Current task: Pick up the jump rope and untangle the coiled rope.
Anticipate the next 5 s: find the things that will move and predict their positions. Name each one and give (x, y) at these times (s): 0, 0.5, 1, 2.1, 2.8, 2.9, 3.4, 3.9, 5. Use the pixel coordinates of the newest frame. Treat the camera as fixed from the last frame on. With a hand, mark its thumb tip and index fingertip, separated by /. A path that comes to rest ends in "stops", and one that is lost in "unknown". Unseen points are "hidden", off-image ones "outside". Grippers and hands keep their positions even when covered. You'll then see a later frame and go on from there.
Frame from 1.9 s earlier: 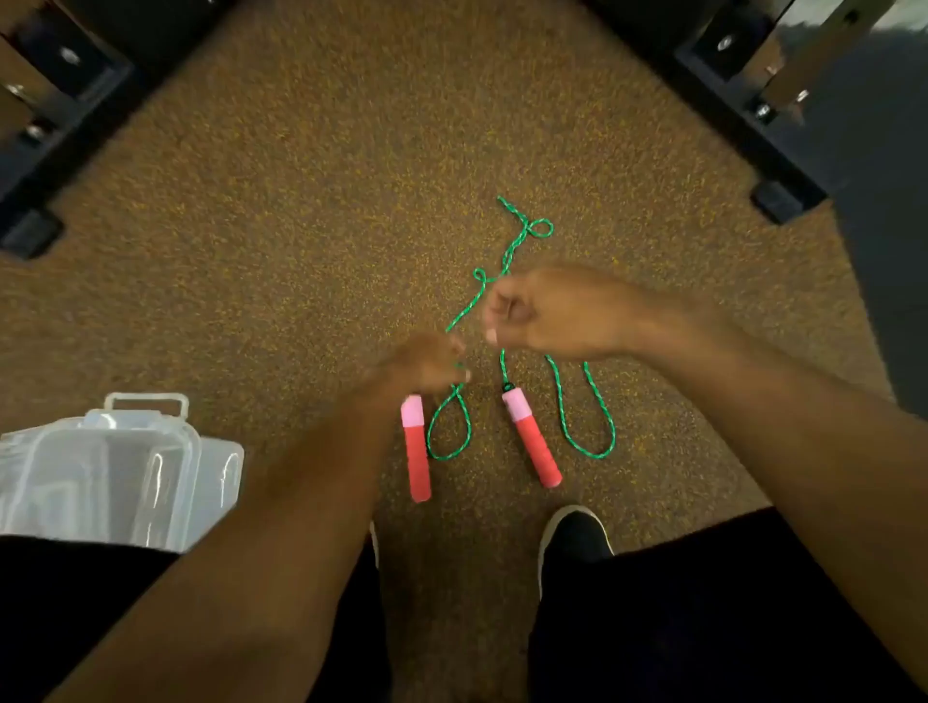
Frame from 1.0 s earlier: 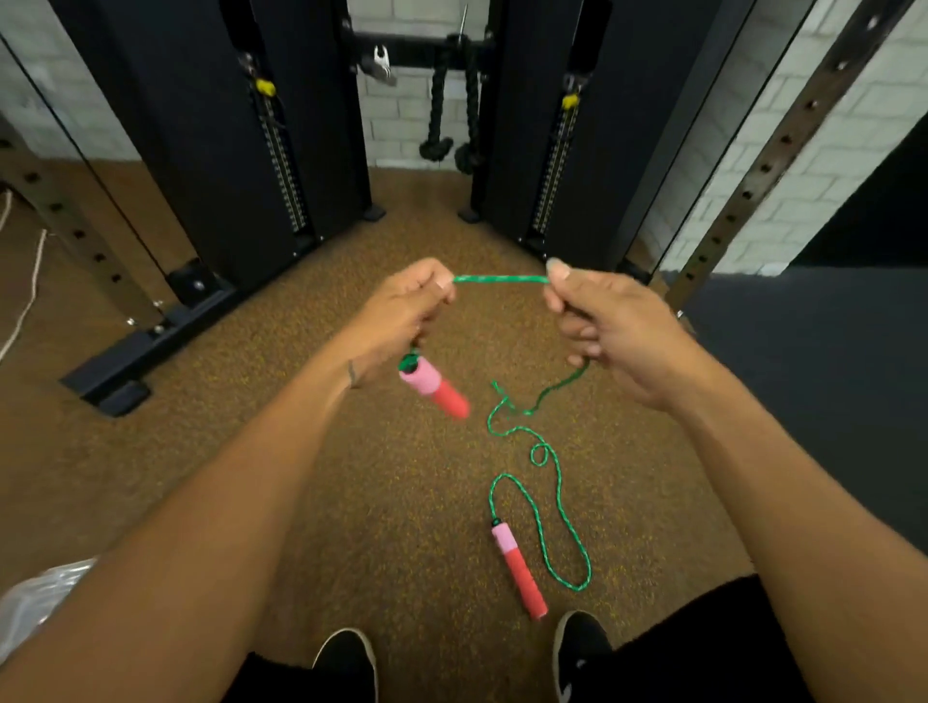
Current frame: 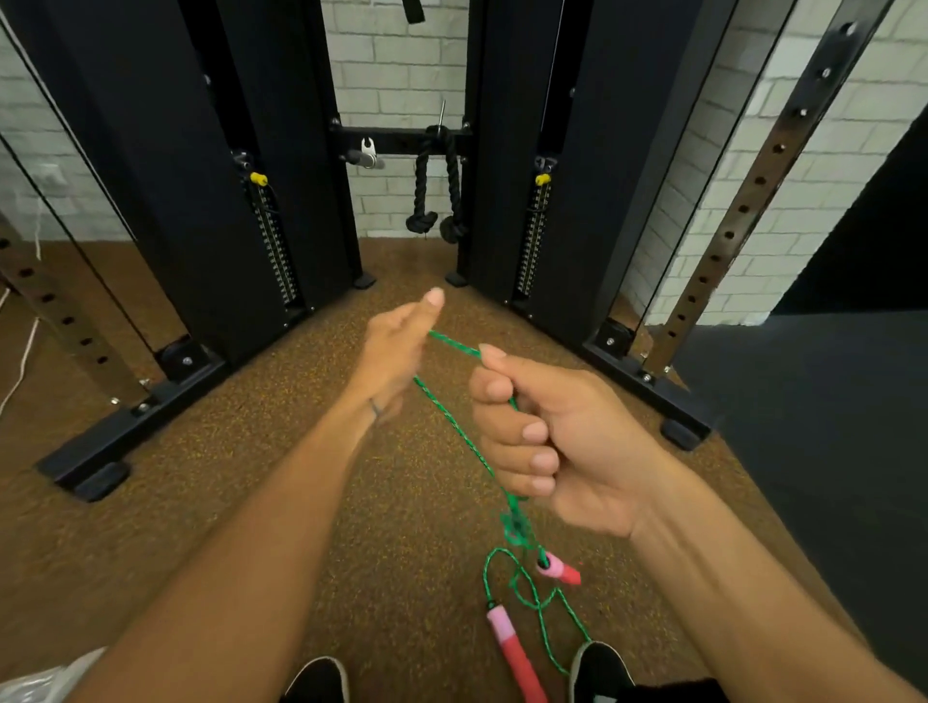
green jump rope with pink and red handles: (513, 515) (476, 479) (509, 500) (451, 550) (499, 514) (501, 500) (442, 337) (467, 493) (444, 536)
left hand: (440, 290)/(442, 335) (432, 277)/(475, 319) (358, 310)/(367, 347) (462, 309)/(457, 347) (524, 271)/(557, 341) (531, 266)/(525, 324) (355, 310)/(371, 336) (507, 286)/(527, 317) (547, 379)/(536, 436)
right hand: (479, 349)/(501, 393) (489, 323)/(510, 375) (441, 423)/(462, 478) (555, 309)/(580, 363) (522, 316)/(529, 360) (523, 320)/(533, 365) (503, 352)/(546, 427) (526, 285)/(549, 339) (532, 385)/(501, 388)

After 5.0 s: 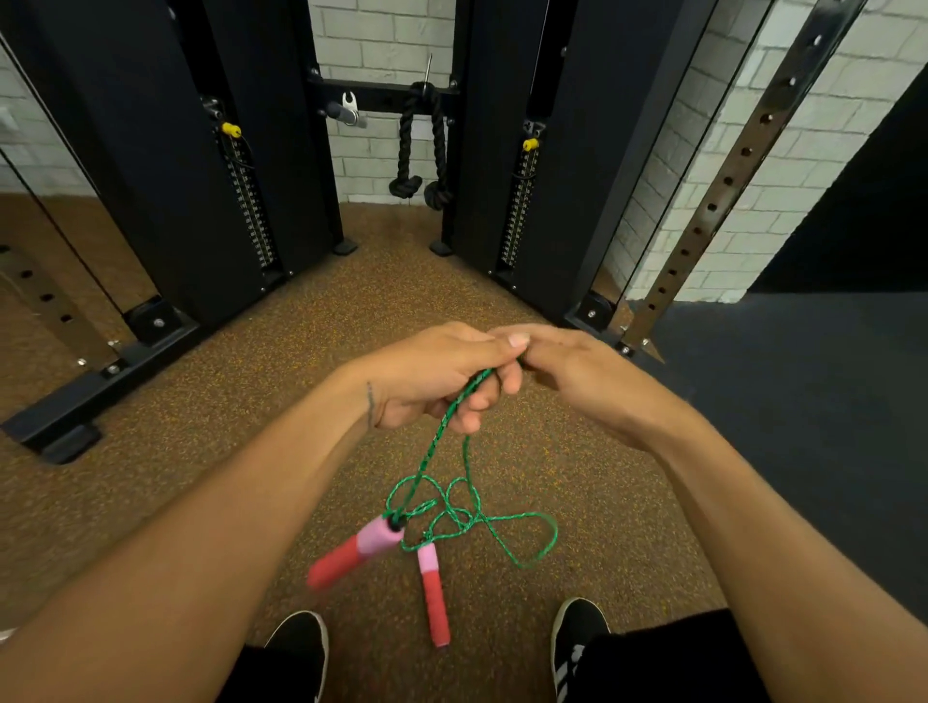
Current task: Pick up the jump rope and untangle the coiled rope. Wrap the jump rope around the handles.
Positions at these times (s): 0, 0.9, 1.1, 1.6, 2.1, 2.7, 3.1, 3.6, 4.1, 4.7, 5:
green jump rope with pink and red handles: (420, 475) (463, 429) (441, 432) (469, 465) (457, 455) (459, 433) (453, 426) (433, 451) (416, 430) (418, 424) (429, 439)
left hand: (527, 333)/(514, 387) (449, 298)/(477, 263) (447, 286)/(454, 259) (493, 378)/(512, 395) (514, 314)/(552, 341) (505, 313)/(528, 286) (481, 287)/(504, 292) (518, 314)/(562, 315) (476, 302)/(491, 302) (465, 293)/(489, 303) (474, 335)/(498, 351)
right hand: (512, 340)/(481, 343) (523, 372)/(527, 410) (479, 398)/(493, 435) (483, 353)/(484, 386) (541, 294)/(539, 324) (502, 351)/(493, 382) (484, 371)/(485, 406) (529, 343)/(523, 372) (469, 392)/(479, 429) (487, 385)/(511, 422) (508, 328)/(517, 362)

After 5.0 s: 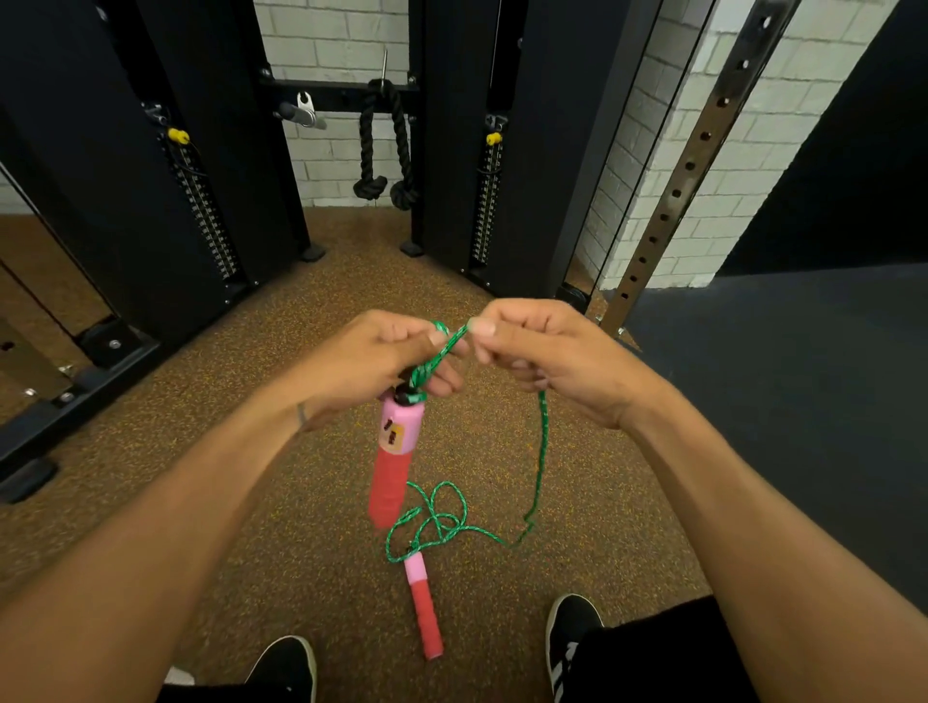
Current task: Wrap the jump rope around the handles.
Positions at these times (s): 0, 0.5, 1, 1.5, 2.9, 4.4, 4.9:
green jump rope with pink and red handles: (396, 452) (421, 453) (409, 444) (416, 434) (442, 437) (425, 448) (435, 411)
left hand: (438, 338)/(465, 353) (469, 328)/(509, 350) (459, 306)/(483, 337) (430, 288)/(463, 295) (453, 311)/(497, 304) (470, 339)/(497, 355) (427, 277)/(464, 274)
right hand: (471, 329)/(483, 364) (492, 297)/(490, 326) (496, 307)/(494, 339) (435, 372)/(442, 399) (478, 325)/(465, 342) (486, 314)/(476, 330) (441, 352)/(446, 379)

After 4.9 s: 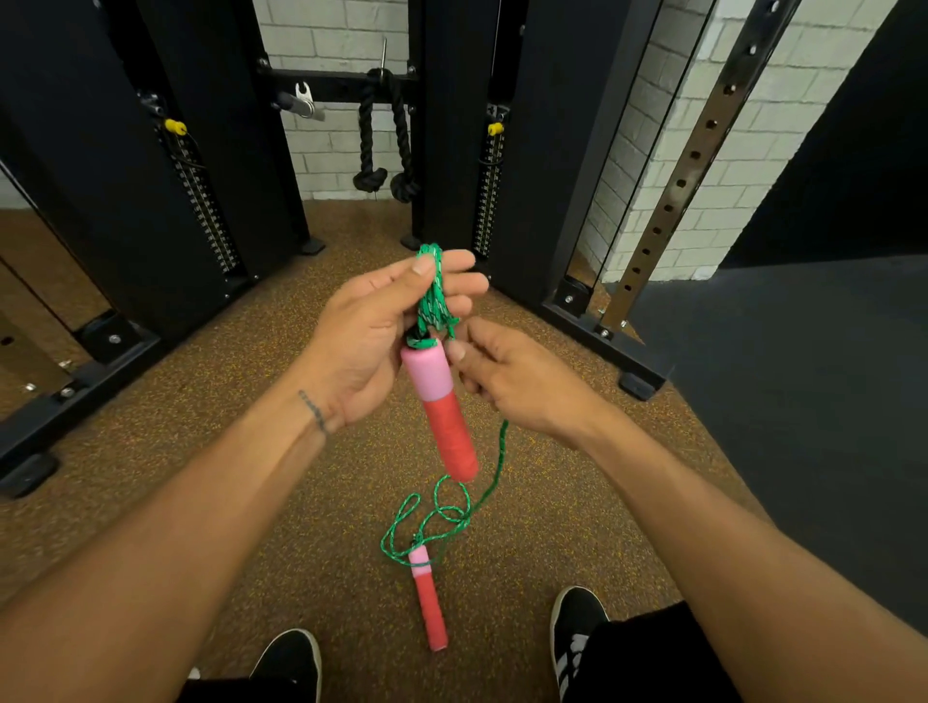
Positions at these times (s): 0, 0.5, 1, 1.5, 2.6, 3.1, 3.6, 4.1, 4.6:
green jump rope with pink and red handles: (441, 403) (420, 412) (416, 429) (443, 447) (401, 438) (422, 440) (444, 462) (439, 438) (403, 411)
left hand: (432, 266)/(470, 262) (428, 275)/(463, 288) (453, 333)/(480, 341) (483, 346)/(516, 347) (443, 308)/(470, 291) (462, 345)/(482, 357) (480, 348)/(511, 353) (464, 313)/(497, 314) (412, 273)/(432, 271)
right hand: (447, 343)/(452, 370) (444, 363)/(451, 386) (471, 328)/(474, 341) (504, 292)/(498, 315) (436, 374)/(430, 392) (456, 346)/(470, 355) (485, 302)/(492, 322) (473, 326)/(472, 365) (400, 435)/(420, 432)

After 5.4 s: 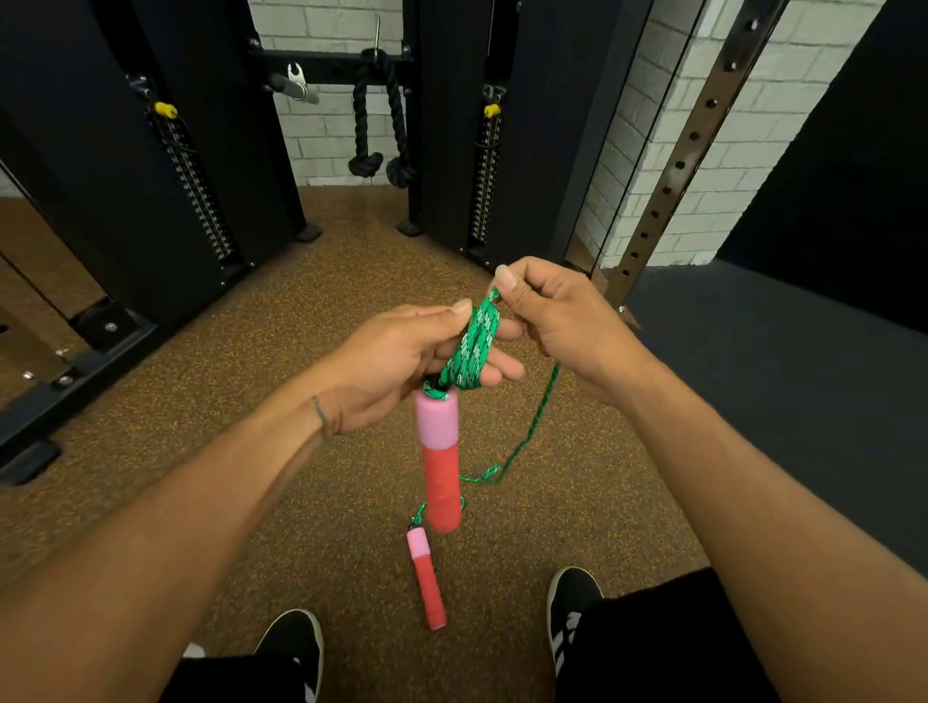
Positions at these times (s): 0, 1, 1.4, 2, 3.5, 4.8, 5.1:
green jump rope with pink and red handles: (439, 446) (397, 407) (384, 399) (382, 435) (388, 407) (378, 432) (386, 433)
left hand: (472, 308)/(512, 335) (409, 273)/(451, 287) (397, 295)/(418, 271) (418, 322)/(450, 331) (389, 265)/(419, 258) (447, 359)/(461, 356) (442, 352)/(466, 339)
right hand: (493, 273)/(491, 306) (418, 373)/(423, 395) (406, 375)/(417, 390) (430, 288)/(432, 315) (407, 347)/(395, 365) (435, 288)/(445, 297) (443, 284)/(444, 306)

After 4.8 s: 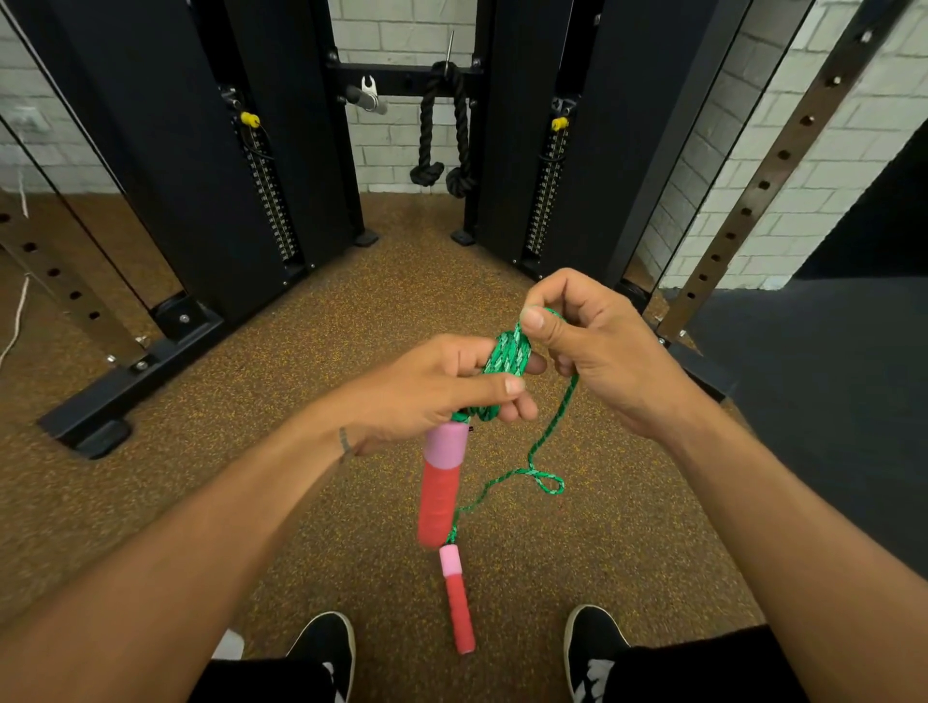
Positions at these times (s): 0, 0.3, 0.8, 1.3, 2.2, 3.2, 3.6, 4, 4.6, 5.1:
green jump rope with pink and red handles: (445, 457) (452, 458) (465, 447) (440, 423) (426, 436) (452, 469) (472, 461) (455, 426) (434, 413) (448, 414)
left hand: (522, 387)/(532, 382) (518, 379)/(539, 366) (509, 353)/(539, 335) (476, 309)/(492, 289) (499, 351)/(483, 377) (525, 396)/(551, 395) (507, 349)/(547, 362) (456, 281)/(507, 298) (453, 301)/(473, 294) (483, 349)/(506, 369)
right hand: (515, 312)/(524, 322) (521, 308)/(519, 330) (504, 348)/(479, 347) (468, 374)/(456, 403) (479, 395)/(487, 409) (525, 303)/(542, 316) (533, 290)/(511, 338) (511, 314)/(504, 368) (458, 380)/(456, 422) (490, 342)/(492, 367)

